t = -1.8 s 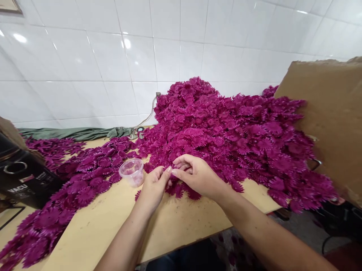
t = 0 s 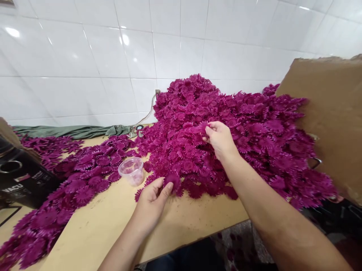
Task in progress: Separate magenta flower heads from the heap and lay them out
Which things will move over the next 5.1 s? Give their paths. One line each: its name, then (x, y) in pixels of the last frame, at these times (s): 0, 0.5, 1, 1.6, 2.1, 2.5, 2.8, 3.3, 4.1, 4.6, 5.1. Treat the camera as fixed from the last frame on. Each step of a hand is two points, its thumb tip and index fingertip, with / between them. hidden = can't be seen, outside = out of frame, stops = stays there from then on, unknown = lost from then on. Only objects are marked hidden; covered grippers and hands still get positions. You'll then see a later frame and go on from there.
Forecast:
stack of magenta flower heads: (171, 182) (165, 175) (169, 179) (166, 179) (163, 189) (171, 189) (157, 189) (179, 194) (193, 197) (205, 205) (212, 198)
magenta flower head: hidden hidden hidden hidden hidden hidden hidden hidden (189, 191) (169, 164) hidden
left hand: (178, 182)/(171, 191) (174, 174)/(169, 183) (176, 179)/(166, 194) (167, 180)/(166, 192) (162, 178)/(162, 198) (175, 188)/(169, 206) (161, 192)/(161, 203) (182, 200)/(178, 214) (189, 193)/(190, 192) (172, 166)/(166, 163) (185, 180)/(190, 174)
right hand: (201, 128)/(201, 127) (168, 178)/(166, 175) (178, 156)/(184, 158) (167, 184)/(165, 173) (164, 193)/(166, 187) (182, 171)/(186, 172) (210, 154)/(211, 151) (181, 191)/(181, 193) (193, 190)/(191, 198) (199, 204)/(200, 201) (207, 184)/(210, 202)

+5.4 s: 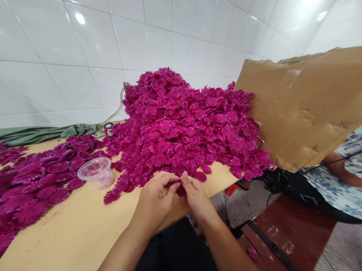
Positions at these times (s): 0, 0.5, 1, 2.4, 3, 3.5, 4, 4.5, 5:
stack of magenta flower heads: (181, 187) (183, 189) (188, 184) (179, 184) (183, 190) (180, 184) (175, 180) (197, 178) (186, 183)
left hand: (178, 184)/(183, 183) (137, 154)/(135, 159) (154, 169)/(161, 165) (177, 183)/(181, 181) (136, 161)/(134, 161) (180, 189)/(183, 184) (169, 175)/(172, 176) (137, 174)/(146, 164) (183, 187)/(187, 184)
right hand: (180, 173)/(177, 188) (180, 184)/(181, 188) (185, 177)/(184, 186) (178, 178)/(177, 190) (179, 188)/(178, 189) (183, 175)/(180, 191) (175, 182)/(177, 193) (194, 177)/(191, 176) (188, 176)/(185, 189)

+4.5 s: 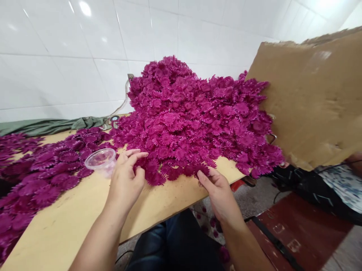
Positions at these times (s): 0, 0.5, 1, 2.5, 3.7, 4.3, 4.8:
stack of magenta flower heads: (201, 172) (189, 177) (179, 176) (177, 173) (169, 174) (183, 171) (169, 175)
left hand: (140, 165)/(149, 156) (185, 180)/(190, 178) (177, 173)/(180, 175) (137, 159)/(141, 153) (151, 159)/(154, 162) (157, 170)/(164, 166) (163, 167)/(165, 173)
right hand: (197, 171)/(195, 169) (191, 169)/(188, 182) (179, 173)/(179, 187) (172, 175)/(171, 174) (171, 173)/(176, 182) (178, 171)/(181, 174) (170, 175)/(178, 183)

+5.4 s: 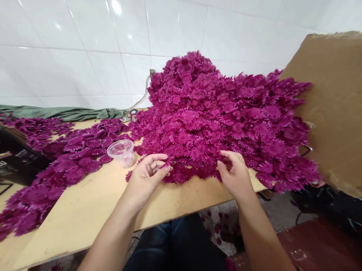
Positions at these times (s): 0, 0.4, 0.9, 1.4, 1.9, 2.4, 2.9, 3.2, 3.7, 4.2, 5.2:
stack of magenta flower heads: (225, 163) (226, 159) (186, 173) hidden hidden hidden hidden hidden hidden hidden hidden
stack of magenta flower heads: hidden hidden hidden hidden hidden (91, 163) (129, 187) (174, 189) (176, 182) (181, 180) (186, 176)
left hand: (175, 167)/(167, 158) (173, 167)/(173, 168) (186, 163)/(178, 180) (191, 168)/(195, 156) (104, 168)/(119, 163) (88, 164)/(91, 162) (123, 174)/(130, 179) (171, 178)/(174, 182) (174, 173)/(174, 191) (176, 174)/(175, 190) (181, 172)/(187, 170)
right hand: (217, 160)/(216, 153) (217, 154)/(218, 155) (182, 172)/(180, 172) (225, 150)/(224, 144) (190, 181)/(187, 177) (206, 174)/(205, 169) (174, 188)/(172, 185) (171, 187)/(170, 191) (179, 178)/(180, 187) (179, 178)/(176, 179) (188, 166)/(181, 174)

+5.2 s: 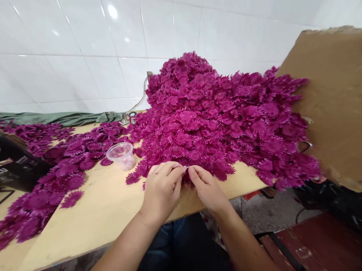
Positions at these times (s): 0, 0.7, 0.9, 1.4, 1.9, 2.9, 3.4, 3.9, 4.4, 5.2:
stack of magenta flower heads: (186, 177) (182, 172) (179, 174) (198, 177) (189, 181) (183, 181) (180, 184) (120, 191) (84, 203) (81, 208)
left hand: (180, 173)/(187, 171) (176, 171)/(182, 171) (171, 162)/(173, 165) (159, 163)/(168, 158) (120, 157)/(122, 156) (123, 171)/(122, 165) (122, 167)/(122, 173) (123, 196)/(139, 195) (87, 201)/(97, 205) (80, 202)/(88, 218)
right hand: (187, 167)/(181, 175) (181, 170)/(177, 173) (180, 174)/(178, 176) (197, 177)/(193, 177) (188, 180)/(185, 179) (183, 180)/(180, 181) (180, 181)/(177, 185) (129, 186)/(120, 189) (109, 183)/(124, 170) (122, 157)/(126, 141)

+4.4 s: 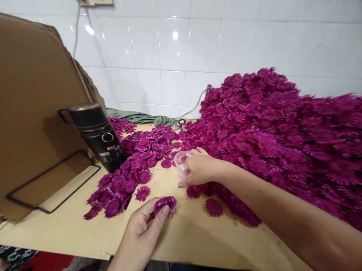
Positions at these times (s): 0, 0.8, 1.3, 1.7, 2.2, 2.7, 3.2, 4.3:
stack of magenta flower heads: (165, 206) (168, 213) (168, 207) (181, 195) (227, 196) (252, 198) (248, 188) (220, 171)
left hand: (170, 207)/(173, 212) (171, 209)/(170, 225) (172, 208)/(172, 212) (188, 193)/(185, 204) (236, 186)/(229, 203) (255, 197)/(247, 198) (256, 183)/(245, 195) (231, 172)/(226, 183)
right hand: (177, 190)/(187, 180) (186, 166)/(188, 149) (188, 167)/(184, 160) (182, 172)/(187, 170) (225, 198)/(224, 191) (289, 154)/(271, 155) (249, 176)/(241, 167) (219, 158)/(214, 162)

